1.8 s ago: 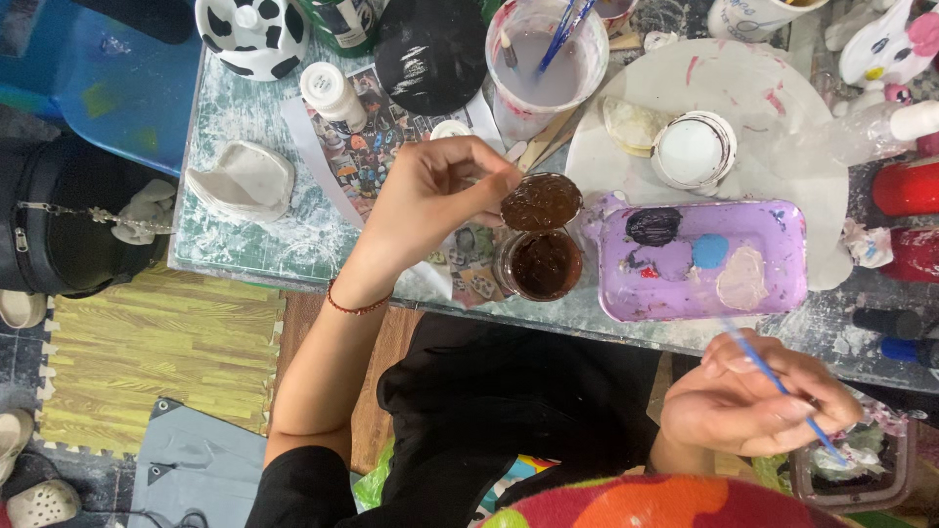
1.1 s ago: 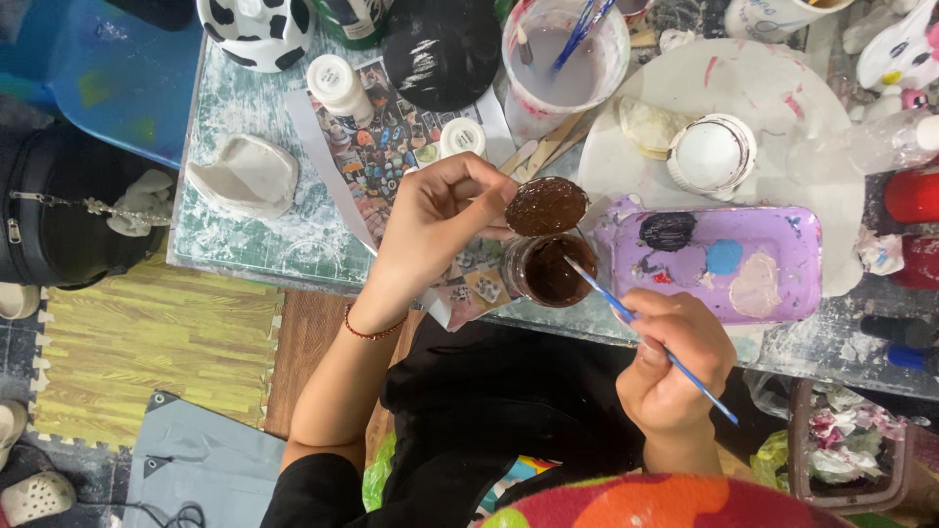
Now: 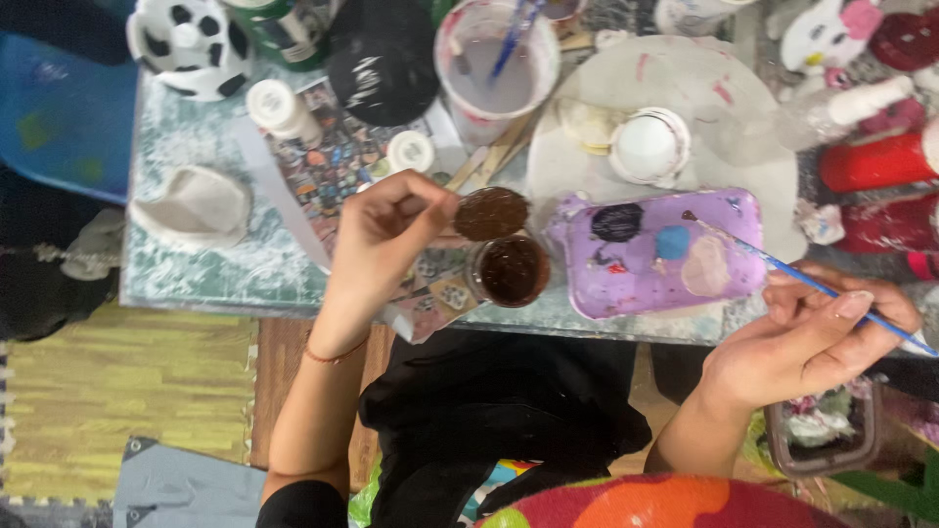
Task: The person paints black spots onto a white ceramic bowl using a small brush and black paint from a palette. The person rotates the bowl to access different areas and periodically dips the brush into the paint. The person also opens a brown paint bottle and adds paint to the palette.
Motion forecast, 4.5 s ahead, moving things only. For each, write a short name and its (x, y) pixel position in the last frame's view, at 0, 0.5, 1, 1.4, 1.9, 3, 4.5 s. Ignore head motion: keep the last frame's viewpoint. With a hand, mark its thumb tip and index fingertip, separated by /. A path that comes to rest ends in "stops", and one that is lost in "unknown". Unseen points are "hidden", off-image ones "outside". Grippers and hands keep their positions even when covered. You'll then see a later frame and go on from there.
thin blue paintbrush: (814, 286) (809, 293) (808, 267) (801, 265) (791, 268) (594, 317) (631, 321)
left hand: (448, 206)/(455, 208) (446, 196)/(453, 203) (437, 202)/(441, 206) (438, 197)/(439, 207) (442, 195)/(441, 209) (449, 219)/(454, 219) (451, 226)/(454, 225)
right hand: (863, 293)/(846, 293) (847, 302)/(841, 315) (836, 278)/(833, 289) (819, 274)/(828, 281) (800, 280)/(819, 285) (581, 313)/(597, 315) (647, 325)/(669, 319)

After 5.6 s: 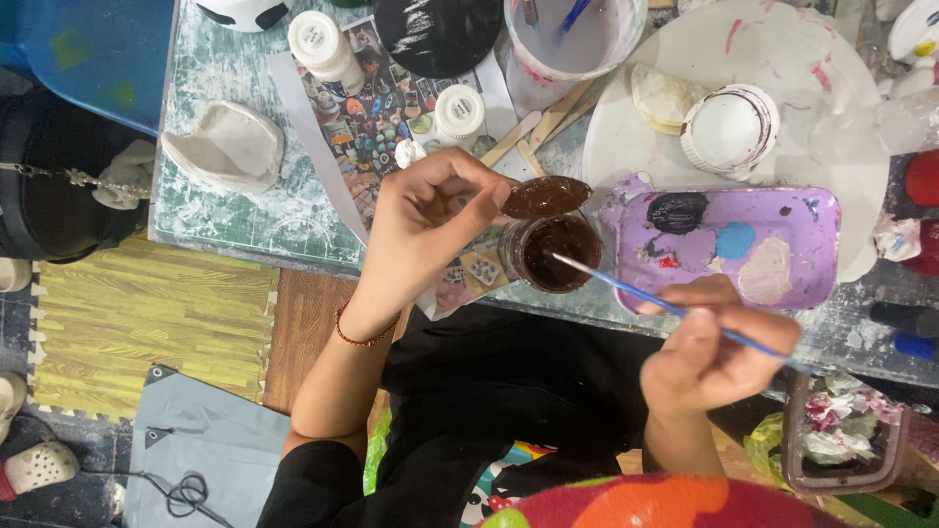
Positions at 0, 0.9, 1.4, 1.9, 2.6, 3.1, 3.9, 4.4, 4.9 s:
thin blue paintbrush: (675, 309) (837, 341) (864, 284) (863, 283) (859, 301) (798, 337) (676, 235) (694, 251) (679, 257)
round inner seal of paint jar: (546, 197) (561, 247) (567, 244) (567, 244) (567, 244) hidden hidden hidden hidden
white screw cap of paint jar: (729, 131) (729, 131) (729, 131) (729, 131) (678, 179) (627, 227) (566, 244) (562, 243) (569, 239)
left hand: (496, 197)/(499, 196) (542, 297)/(553, 281) (655, 324)/(678, 317) (687, 253)/(748, 220) (719, 124)/(789, 97) (633, 302)/(692, 164) (554, 301)/(543, 170) (552, 291)/(518, 160) (556, 292)/(526, 158)
right hand: (705, 309)/(725, 309) (895, 355)/(863, 371) (902, 304)/(902, 316) (881, 298)/(899, 306) (870, 319)/(894, 326) (793, 376)/(803, 347) (548, 280)/(635, 282) (516, 273)/(621, 280) (554, 283)/(631, 246)

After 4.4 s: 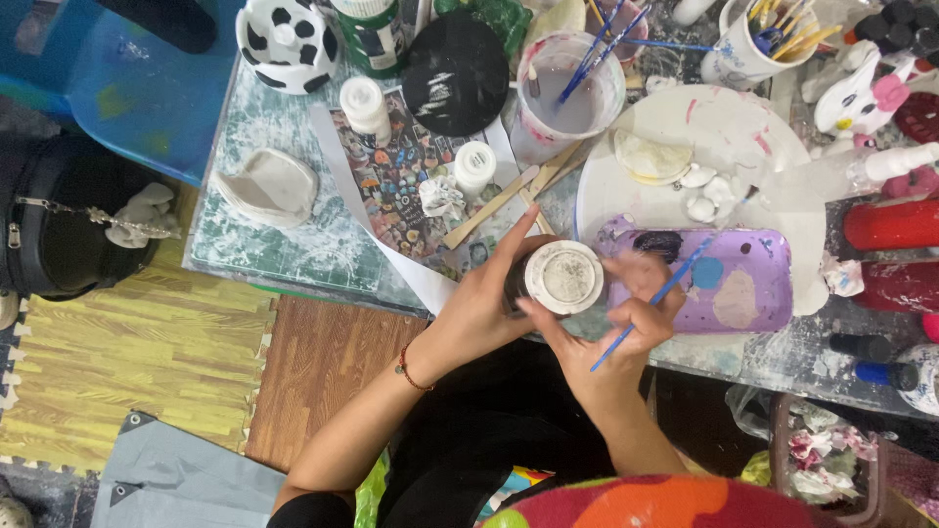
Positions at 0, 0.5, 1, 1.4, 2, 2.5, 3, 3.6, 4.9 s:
thin blue paintbrush: (673, 280) (661, 286) (678, 263) (682, 247) (652, 253) (673, 243) (748, 119) outside outside
brown paint jar: (543, 279) (546, 276) (546, 274) (547, 274) (545, 276) (546, 275) (556, 216) outside outside
white screw cap of paint jar: (563, 277) (569, 275) (567, 274) (568, 274) (565, 279) (565, 274) (584, 205) outside outside
left hand: (554, 320)/(529, 206) (558, 321)/(535, 205) (556, 317)/(533, 205) (559, 317)/(534, 205) (560, 320)/(536, 207) (559, 316)/(536, 210) (564, 282)/(537, 99) outside outside
right hand: (524, 301)/(615, 303) (557, 312)/(622, 276) (532, 306)/(629, 281) (531, 301)/(628, 270) (542, 316)/(610, 289) (540, 308)/(608, 269) (563, 274)/(655, 121) outside outside

